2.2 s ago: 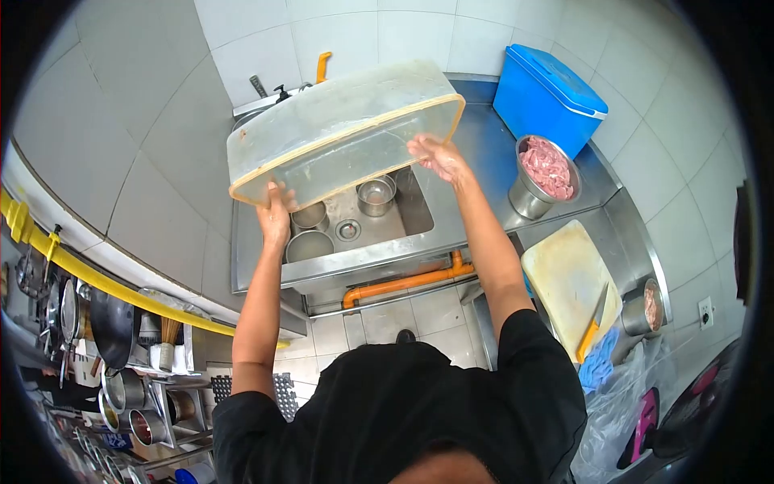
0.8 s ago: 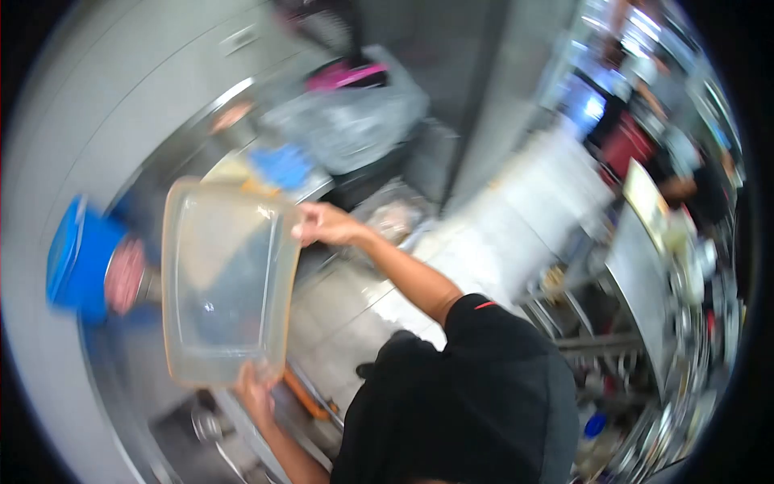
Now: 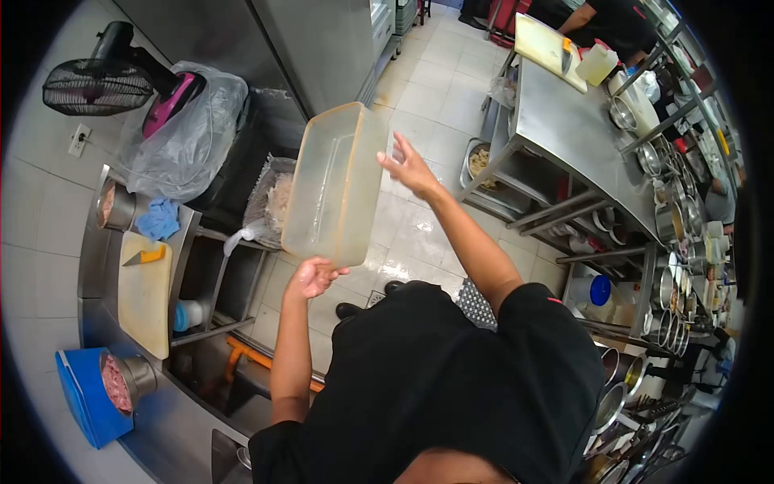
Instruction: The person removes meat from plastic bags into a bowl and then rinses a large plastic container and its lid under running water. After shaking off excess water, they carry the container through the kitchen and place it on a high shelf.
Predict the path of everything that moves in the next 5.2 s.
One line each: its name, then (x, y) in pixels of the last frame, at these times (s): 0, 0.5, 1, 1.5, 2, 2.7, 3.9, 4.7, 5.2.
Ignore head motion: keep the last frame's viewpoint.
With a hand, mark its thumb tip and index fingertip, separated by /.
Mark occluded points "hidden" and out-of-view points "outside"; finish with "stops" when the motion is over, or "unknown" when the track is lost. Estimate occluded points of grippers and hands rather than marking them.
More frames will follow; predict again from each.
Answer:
translucent plastic tub with orange rim: (334, 185) (332, 167) (336, 188) (348, 181) (323, 191) (324, 178) (350, 218) (301, 345) (223, 423)
left hand: (325, 257)/(338, 260) (305, 252)/(341, 261) (298, 203)/(297, 194) (304, 191)/(304, 185) (282, 165)/(273, 162) (294, 197)/(270, 184) (310, 235)/(316, 237) (291, 360)/(302, 336) (261, 438)/(256, 427)
right hand: (378, 157)/(397, 136) (382, 161)/(384, 146) (387, 161)/(376, 146) (396, 160)/(386, 167) (368, 214)/(361, 214) (374, 187)/(372, 191) (390, 209)/(394, 198) (296, 366)/(285, 339) (267, 479)/(231, 464)

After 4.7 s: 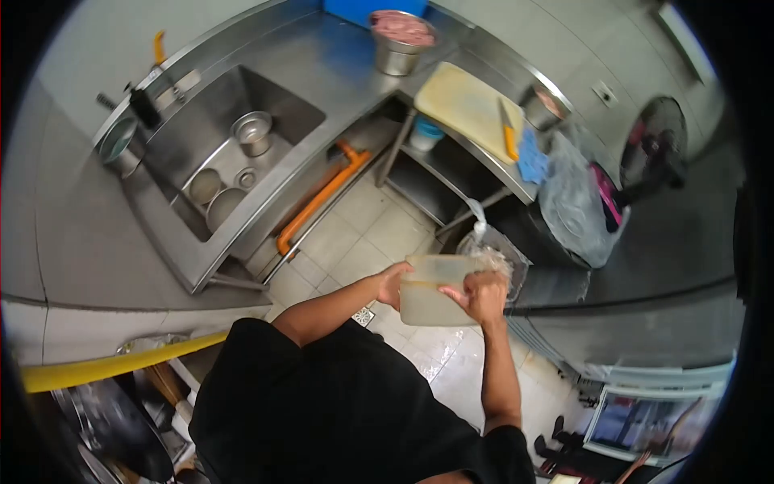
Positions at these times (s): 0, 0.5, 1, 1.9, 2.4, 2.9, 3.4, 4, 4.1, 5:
translucent plastic tub with orange rim: (443, 290) (414, 183) (506, 308) (528, 351) (525, 339) (513, 354) (504, 351) (509, 326) (510, 324) (503, 374)
left hand: (416, 266)/(428, 281) (350, 198)/(362, 196) (466, 277)/(467, 279) (567, 287)/(560, 278) (555, 282)/(554, 282) (567, 303)/(561, 306) (558, 313)/(545, 306) (540, 269)/(530, 262) (537, 269)/(526, 261) (552, 330)/(549, 327)
right hand: (445, 291)/(473, 291) (370, 223)/(402, 184) (528, 352)/(547, 351) (514, 413)/(518, 406) (512, 397)/(511, 385) (506, 404)/(510, 395) (499, 408)/(504, 398) (533, 378)/(531, 368) (527, 377)/(525, 368) (501, 431)/(491, 416)

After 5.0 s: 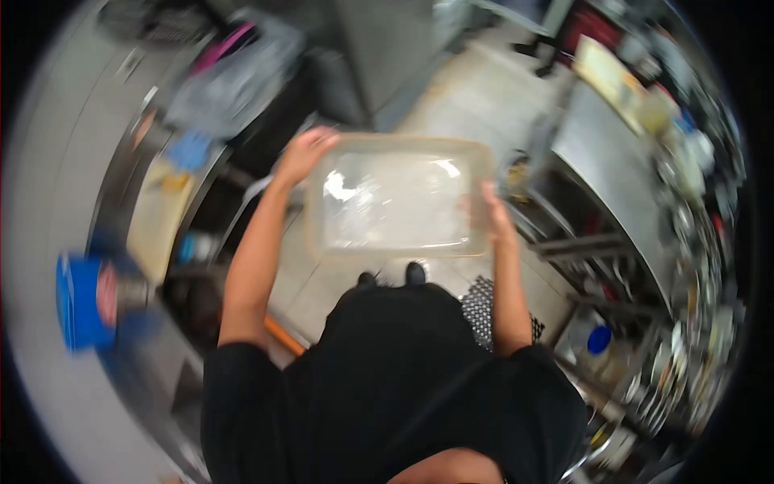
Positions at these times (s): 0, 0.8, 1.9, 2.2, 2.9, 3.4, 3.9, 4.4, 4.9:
translucent plastic tub with orange rim: (399, 197) (348, 209) (232, 260) (240, 333) (238, 237) (245, 247) (189, 271) (147, 322) (152, 381)
left hand: (334, 141)/(335, 140) (275, 166)/(255, 166) (277, 269)/(298, 263) (250, 290)/(251, 271) (262, 273)/(269, 262) (255, 294)/(260, 280) (202, 318)/(206, 301) (171, 361)/(170, 348) (179, 395)/(178, 385)
right hand: (486, 187)/(469, 192) (431, 169)/(424, 171) (272, 236)/(259, 192) (269, 347)/(224, 345) (269, 191)/(274, 167) (357, 199)/(359, 202) (337, 208)/(343, 214) (194, 207)/(198, 207) unknown

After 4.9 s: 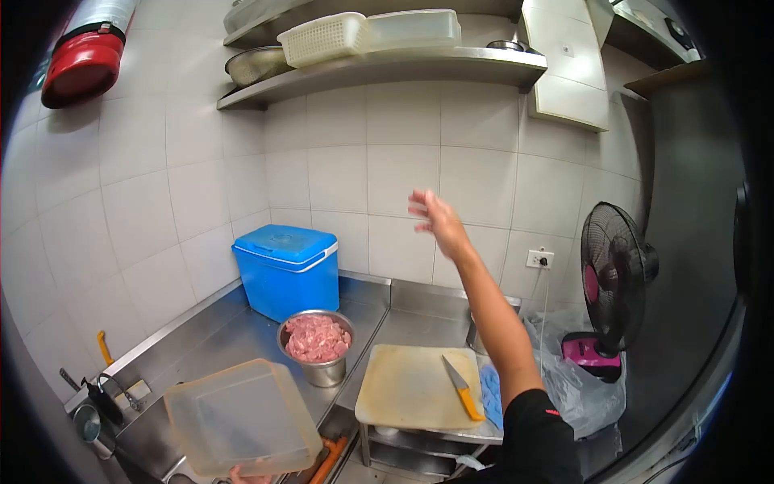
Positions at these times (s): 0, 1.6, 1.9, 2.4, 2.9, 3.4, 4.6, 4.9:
translucent plastic tub with orange rim: (239, 420) hidden (222, 398) (224, 410) (230, 415) (338, 451) (401, 406) (416, 414)
large whitish translucent plastic tub: (410, 30) hidden (409, 21) (415, 44) (455, 159) (527, 417) (513, 483) outside

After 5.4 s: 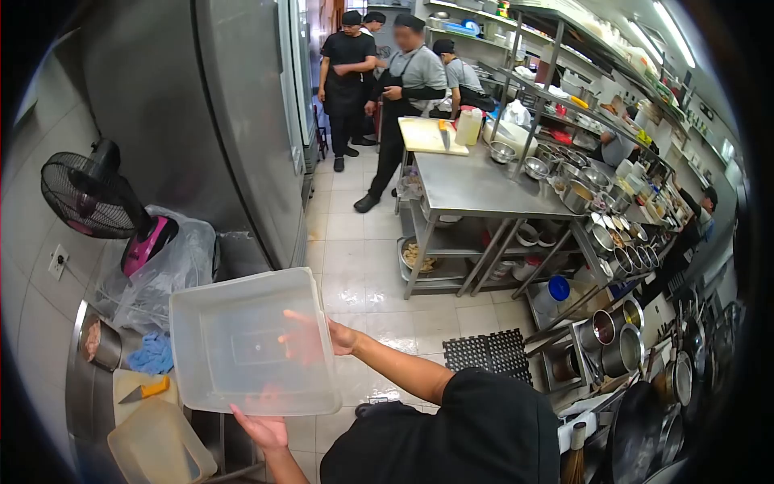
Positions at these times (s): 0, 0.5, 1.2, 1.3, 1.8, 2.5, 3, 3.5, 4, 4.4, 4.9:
large whitish translucent plastic tub: (254, 344) (260, 347) (269, 351) (265, 358) (246, 369) (244, 378) (254, 368) (246, 393) (255, 394) (257, 387) (254, 381)
left hand: (231, 409)/(246, 384) (252, 399)/(247, 392) (267, 401)/(249, 391) (263, 405)/(242, 396) (253, 416)/(236, 404) (253, 424)/(232, 415) (236, 437)/(230, 418) (176, 434)/(189, 406) (192, 427)/(205, 413) (186, 440)/(193, 409) (189, 439)/(195, 413)
right hand: (327, 315)/(285, 316) (350, 313)/(338, 324) (340, 353)/(338, 351) (331, 353)/(330, 356) (319, 356)/(313, 356) (308, 351)/(307, 359) (316, 332)/(313, 343) (304, 321)/(302, 338) (295, 305)/(296, 323) (296, 295)/(296, 312) (307, 286)/(291, 300)

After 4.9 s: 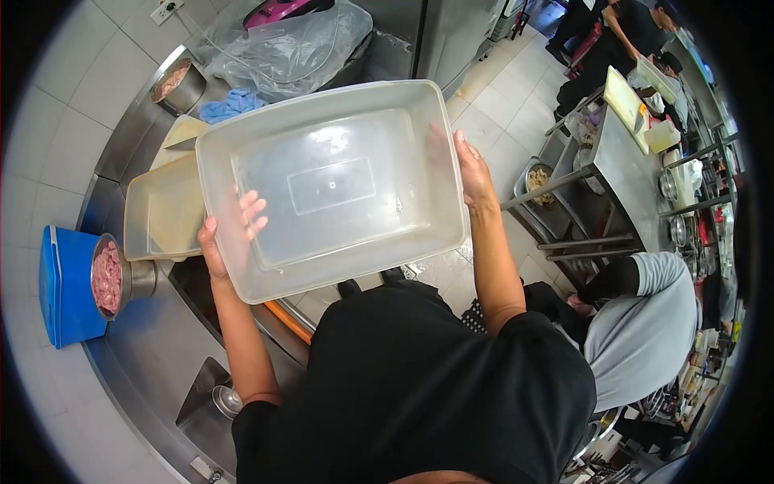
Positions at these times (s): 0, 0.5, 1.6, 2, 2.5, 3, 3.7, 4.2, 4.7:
large whitish translucent plastic tub: (331, 188) (325, 190) (344, 171) (358, 171) (371, 154) (390, 139) (384, 138) (373, 127) (387, 134)
left hand: (209, 216)/(237, 187) (203, 222)/(233, 190) (227, 207)/(248, 184) (236, 202)/(251, 180) (235, 227)/(282, 202) (238, 235)/(285, 198) (242, 222)/(290, 194) (287, 181)/(271, 155) (329, 133)/(302, 79)
right hand: (462, 130)/(431, 131) (465, 127)/(416, 129) (473, 144)/(447, 132) (486, 147)/(465, 133) (511, 168)/(488, 128) (535, 174)/(514, 123) (522, 171)/(505, 124) (475, 166)/(444, 154) (435, 174)/(418, 172)

